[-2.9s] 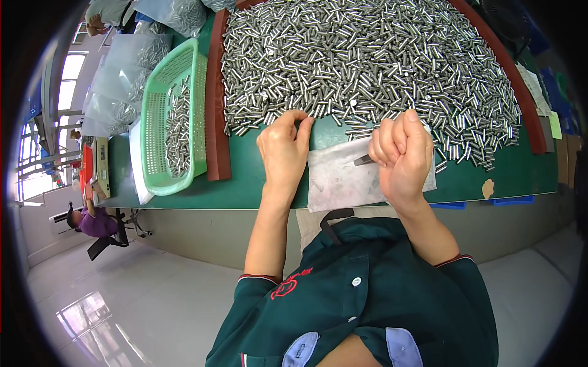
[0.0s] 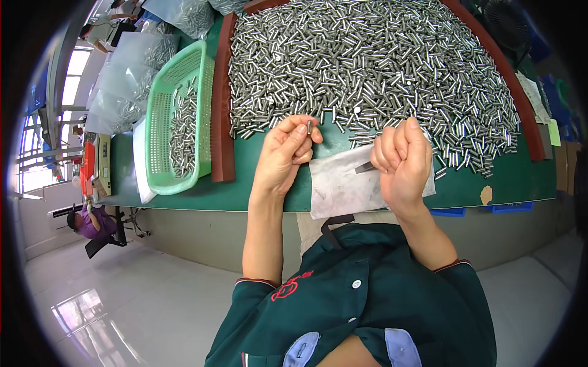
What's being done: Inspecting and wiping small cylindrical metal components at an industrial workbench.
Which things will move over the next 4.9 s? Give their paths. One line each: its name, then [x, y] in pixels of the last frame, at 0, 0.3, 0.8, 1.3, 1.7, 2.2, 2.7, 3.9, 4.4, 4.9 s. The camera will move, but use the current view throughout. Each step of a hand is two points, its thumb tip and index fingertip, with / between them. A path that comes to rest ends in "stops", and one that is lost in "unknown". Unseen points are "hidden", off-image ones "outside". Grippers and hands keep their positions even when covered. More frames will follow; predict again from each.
small steel pin: [310, 128] [337, 146] [352, 163] [352, 162] [353, 163] [352, 162] [328, 147] hidden hidden hidden
handful of steel pins: hidden [310, 160] hidden hidden hidden hidden hidden [295, 129] [295, 154] [299, 144]
left hand: [302, 125]/[312, 122] [331, 150]/[329, 148] [346, 167]/[340, 165] [346, 165]/[341, 162] [346, 166]/[340, 165] [348, 164]/[342, 164] [321, 148]/[324, 146] [318, 120]/[312, 122] [307, 123]/[315, 118] [297, 116]/[310, 128]

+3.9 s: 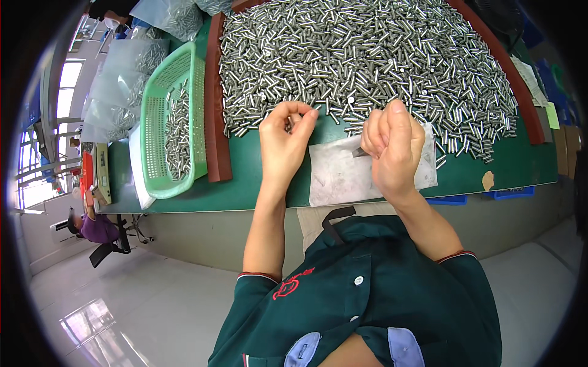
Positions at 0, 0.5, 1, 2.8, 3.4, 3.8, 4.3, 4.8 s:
handful of steel pins: [288, 125] [290, 150] [293, 139] [297, 142] hidden hidden hidden hidden
small steel pin: hidden hidden hidden hidden hidden hidden [324, 106] [311, 106]
left hand: [311, 114]/[306, 116] [300, 118]/[308, 112] [290, 111]/[303, 122] [300, 117]/[317, 113] [157, 114]/[161, 104] [302, 106]/[294, 102] [318, 110]/[314, 106] [306, 106]/[315, 99]

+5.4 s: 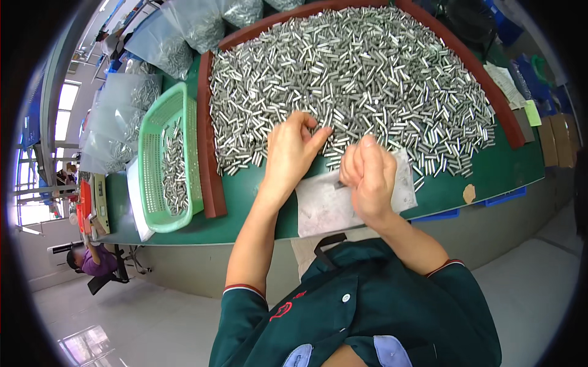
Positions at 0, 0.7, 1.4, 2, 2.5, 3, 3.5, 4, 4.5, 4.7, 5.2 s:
metal scraper blade tool: [341, 184] [388, 208] [398, 296] [385, 332] [415, 255] [422, 180] [382, 111] [374, 115] stops
small steel pin: hidden [305, 91] [284, 100] [278, 91] [277, 105] [280, 118] [300, 111] [307, 114] hidden hidden hidden
left hand: [323, 131]/[308, 132] [294, 93]/[303, 86] [276, 99]/[292, 97] [271, 91]/[284, 92] [273, 99]/[281, 107] [275, 112]/[283, 120] [297, 112]/[310, 111] [299, 113]/[313, 111] [294, 113]/[305, 114] [314, 132]/[306, 129] [313, 122]/[312, 121]
right hand: [367, 138]/[363, 173] [321, 237]/[338, 235] [365, 279]/[365, 265] outside [390, 246]/[389, 243] [467, 156]/[446, 172] [444, 80]/[422, 105] [423, 86]/[412, 115] [423, 74]/[410, 103] [420, 75]/[409, 102] [412, 79]/[403, 107]

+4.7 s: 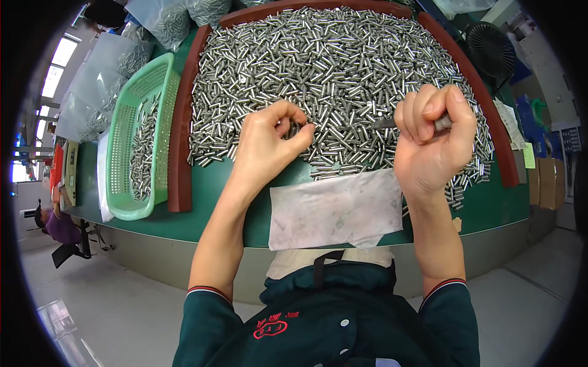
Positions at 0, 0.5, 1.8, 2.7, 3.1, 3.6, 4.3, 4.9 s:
metal scraper blade tool: [387, 123] [388, 125] [380, 128] stops
handful of steel pins: [291, 128] [287, 120] [300, 131] hidden hidden [290, 134] [285, 127] [281, 121]
small steel pin: hidden hidden hidden hidden hidden [309, 124] [301, 109] hidden
left hand: [306, 129]/[296, 125] [308, 118]/[306, 117] [320, 132]/[308, 132] [306, 114]/[316, 111] [284, 102]/[288, 114] [305, 130]/[294, 133] [295, 107]/[304, 108] [279, 94]/[297, 104]
right hand: [451, 93]/[431, 119] [441, 95]/[424, 123] [428, 90]/[415, 120] unknown

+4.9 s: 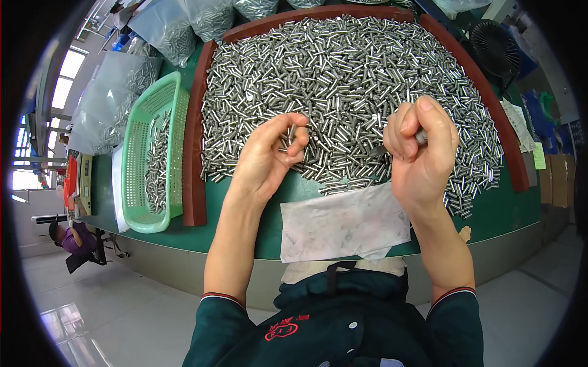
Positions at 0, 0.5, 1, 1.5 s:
handful of steel pins: [288, 139] [298, 143] [289, 151] [292, 151]
left hand: [284, 113]/[303, 121] [311, 138]/[305, 137] [292, 122]/[300, 123] [298, 127]/[310, 120]

